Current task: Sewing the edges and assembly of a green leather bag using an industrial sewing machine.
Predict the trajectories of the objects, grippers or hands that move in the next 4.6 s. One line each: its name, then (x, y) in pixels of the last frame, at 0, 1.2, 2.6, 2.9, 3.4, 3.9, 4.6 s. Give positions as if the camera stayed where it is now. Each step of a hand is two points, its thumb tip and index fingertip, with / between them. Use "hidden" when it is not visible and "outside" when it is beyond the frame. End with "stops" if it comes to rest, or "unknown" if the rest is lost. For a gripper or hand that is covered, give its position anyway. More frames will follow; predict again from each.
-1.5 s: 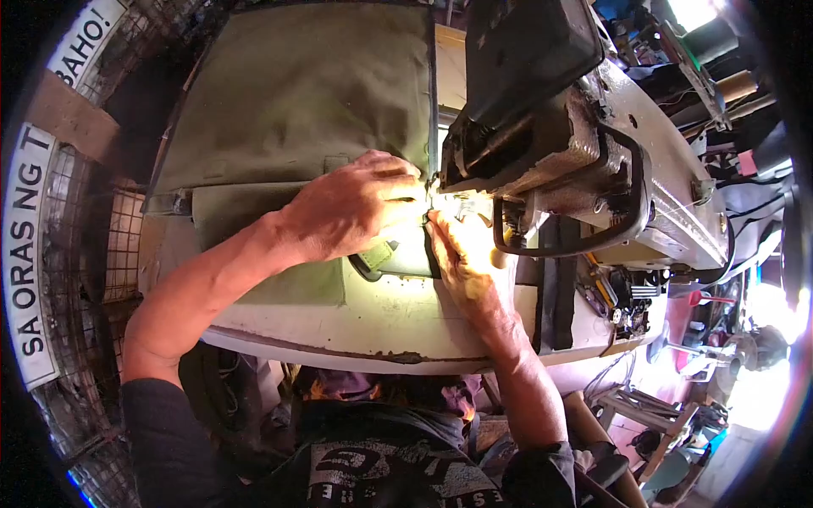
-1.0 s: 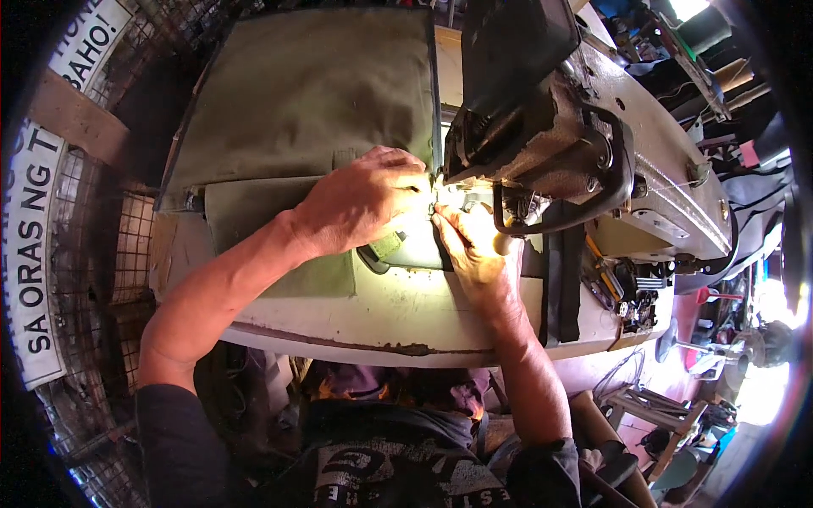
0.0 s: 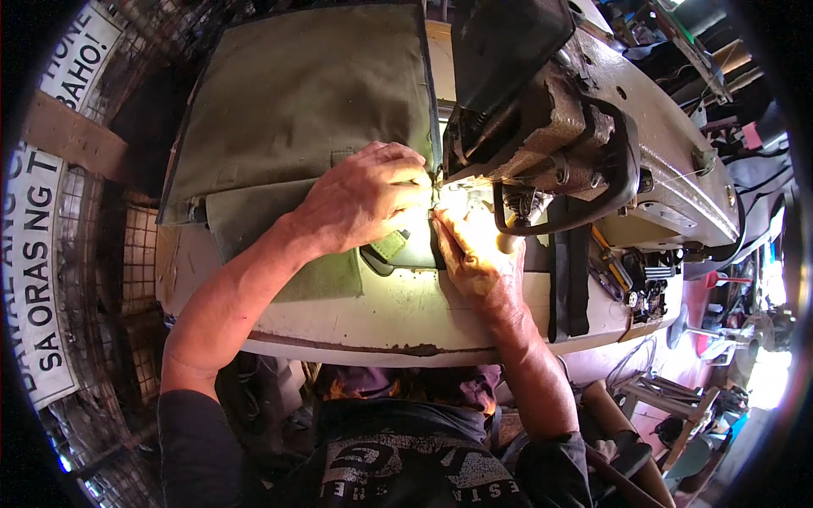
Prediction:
small thread snips: hidden (490, 230) (464, 206) (466, 205) (607, 277) (600, 291) (600, 291)
right hand: (444, 229)/(443, 217) (498, 245)/(502, 221) (477, 224)/(467, 217) (480, 227)/(474, 221) (605, 273)/(616, 257) (458, 238)/(448, 210) (472, 247)/(454, 215)

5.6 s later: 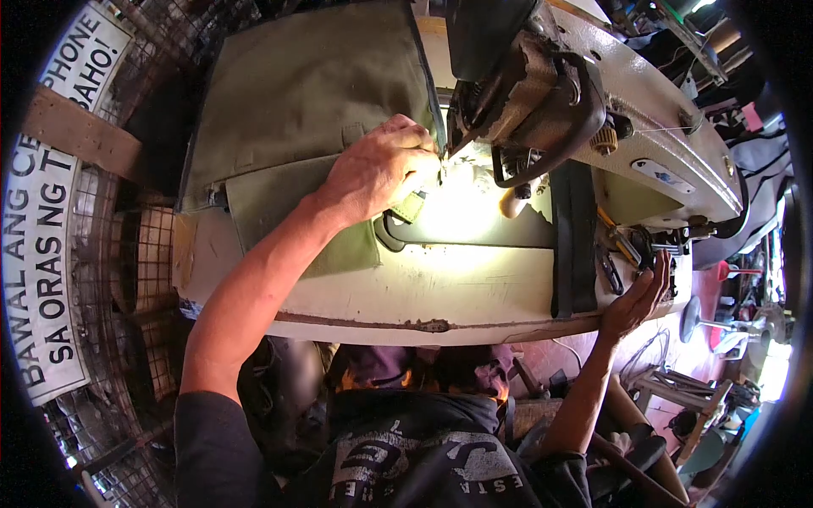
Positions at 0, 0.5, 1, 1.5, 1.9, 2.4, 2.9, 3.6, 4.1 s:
olive green bag with black edging: (318, 119) (315, 122) (312, 128) (309, 130) (307, 126) (304, 131) (306, 130) (249, 230) (252, 242)
small thread snips: (610, 271) (610, 271) (610, 271) (610, 271) (610, 271) (610, 271) (610, 271) (610, 271) (627, 267)
black sewing machine handwheel: (738, 211) (738, 211) (738, 211) (738, 211) (733, 198) (736, 202) (734, 192) (738, 211) (738, 211)
left hand: (427, 174)/(432, 169) (430, 175)/(431, 169) (431, 187)/(436, 177) (428, 193)/(430, 184) (430, 182)/(433, 171) (424, 181)/(440, 127) (425, 178)/(435, 143) (355, 197)/(356, 179) (399, 189)/(391, 194)
right hand: (653, 274)/(663, 252) (645, 266)/(649, 252) (645, 264)/(648, 251) (730, 238)/(744, 224) (729, 146)/(727, 146) (748, 219)/(748, 210) (732, 204)/(736, 192) (727, 237)/(735, 240) (638, 288)/(638, 271)

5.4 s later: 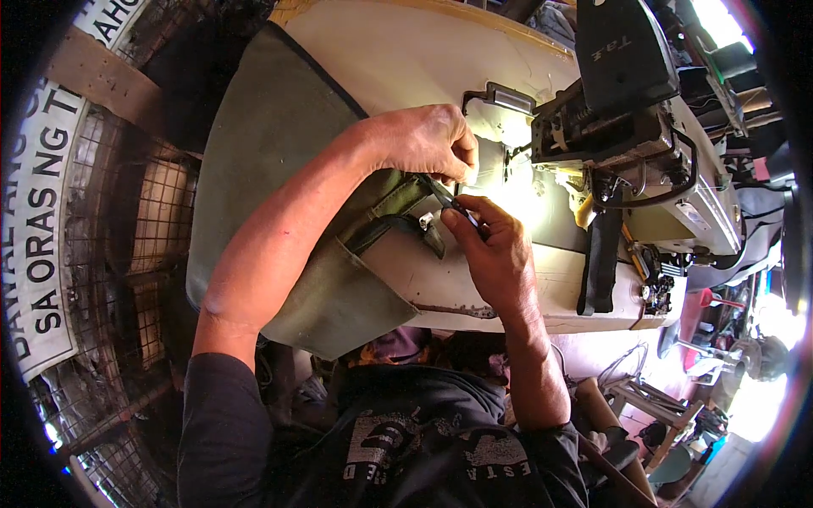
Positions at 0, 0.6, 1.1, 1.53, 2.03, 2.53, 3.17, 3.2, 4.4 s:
olive green bag with black edging: (295, 201) (293, 200) (296, 199) (307, 207) (348, 204) (373, 207) (378, 206) (379, 205) (370, 206)
small thread snips: (457, 210) (482, 208) (462, 206) (498, 229) (543, 275) (526, 274) (507, 251) stops
left hand: (465, 180)/(461, 177) (471, 176)/(464, 177) (467, 176)/(463, 175) (362, 99)/(359, 88) (482, 228)/(492, 218) (498, 244)/(498, 233) (487, 233)/(497, 227) (486, 233)/(497, 227) (484, 229)/(486, 220)
right hand: (448, 213)/(453, 206) (468, 221)/(484, 204) (451, 211)/(458, 198) (483, 237)/(505, 212) (533, 278)/(552, 255) (517, 281)/(535, 260) (505, 262)/(516, 245) stops

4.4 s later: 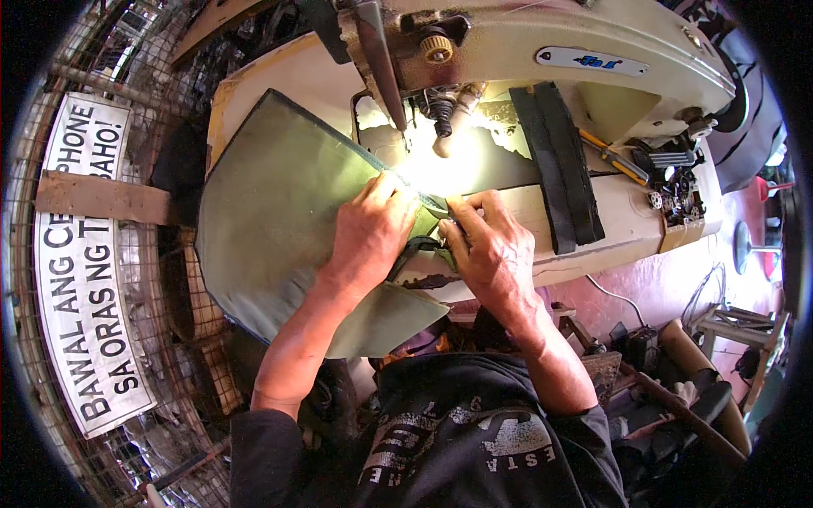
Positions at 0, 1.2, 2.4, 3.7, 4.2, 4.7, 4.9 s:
small thread snips: (447, 216) (457, 195) (419, 180) (428, 225) stops
left hand: (417, 206)/(415, 196) (360, 178)/(367, 180) (376, 186)/(376, 184) (383, 220)/(397, 182) (314, 146)/(303, 114) (334, 149)/(334, 138) (335, 157)/(335, 149)
right hand: (449, 227)/(456, 207) (447, 202)/(457, 182) (404, 196)/(408, 184) (421, 240)/(432, 213) stops

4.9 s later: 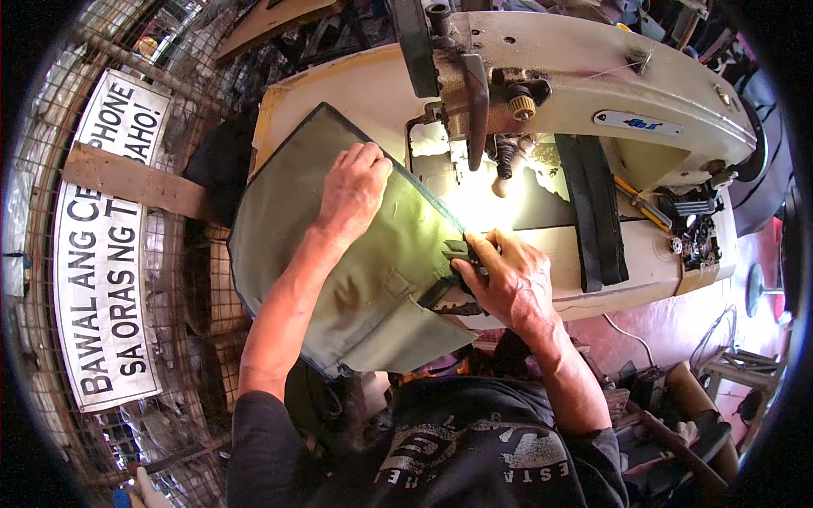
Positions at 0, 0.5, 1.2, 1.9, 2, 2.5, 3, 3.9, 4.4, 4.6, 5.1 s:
olive green bag with black edging: (346, 244) (346, 241) (347, 243) (351, 241) (350, 241) (350, 245) (344, 246) (334, 251) (351, 272) (373, 284) (375, 286)
small thread snips: (466, 253) (465, 253) (462, 252) (467, 234) (455, 231) (465, 228) (477, 323) (484, 314) (486, 328) (494, 272) (506, 242)
left hand: (384, 176)/(384, 169) (357, 158)/(359, 163) (342, 144)/(340, 145) (410, 212)/(409, 210) (411, 216)/(408, 213) (404, 207)/(400, 207) (413, 297)/(437, 264) (398, 201)/(388, 151) (399, 177)/(383, 139) (448, 239)/(440, 184) (477, 226)/(487, 211)
right hand: (463, 265)/(473, 238) (463, 265)/(475, 238) (458, 265)/(473, 240) (462, 240)/(471, 225) (447, 234)/(454, 214) (454, 231)/(458, 213) (489, 332)/(473, 286) (485, 315)/(477, 283) (484, 335)/(479, 313) (491, 270)/(488, 243) (509, 251)/(500, 224)

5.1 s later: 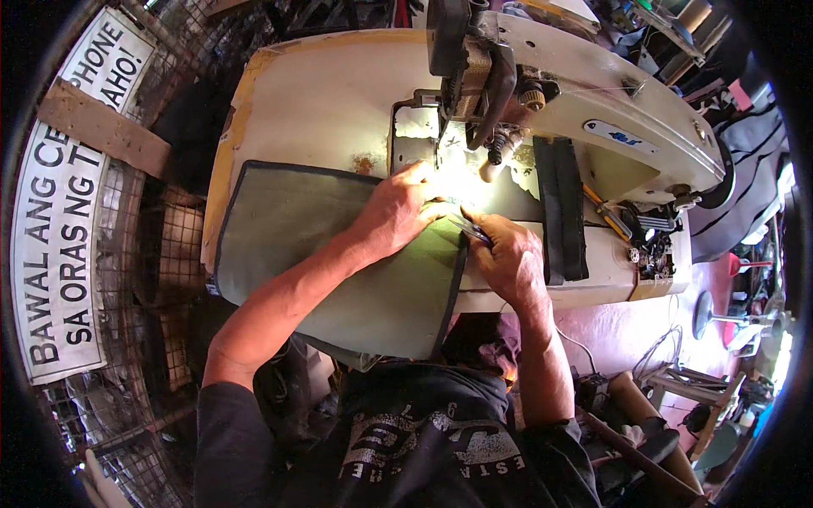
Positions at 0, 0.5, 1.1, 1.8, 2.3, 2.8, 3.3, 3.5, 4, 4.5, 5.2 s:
olive green bag with black edging: (340, 260) (342, 262) (344, 264) (346, 259) (347, 257) (344, 259) (345, 262) (335, 259) (343, 256) (292, 252) (316, 276)
small thread snips: (475, 231) (477, 221) (484, 217) (456, 215) (453, 208) (476, 217) (476, 224) (471, 221) (480, 220) (490, 249) (480, 281)
left hand: (450, 211)/(462, 198) (431, 194)/(433, 182) (444, 205)/(451, 192) (435, 202)/(438, 192) (433, 206)/(439, 189) (395, 155)/(399, 141) (298, 197)/(283, 159) (162, 205)/(141, 195) (198, 205)/(188, 212) (144, 262)/(146, 262) (240, 255)/(222, 234)
right hand: (477, 240)/(471, 213) (469, 224)/(471, 218) (472, 212)/(474, 213) (461, 227)/(468, 211) (454, 223)/(463, 200) (467, 218)/(481, 204) (476, 234)/(483, 205) (474, 228)/(478, 200) (484, 229)/(489, 201) (478, 251)/(481, 242) (469, 283)/(477, 280)

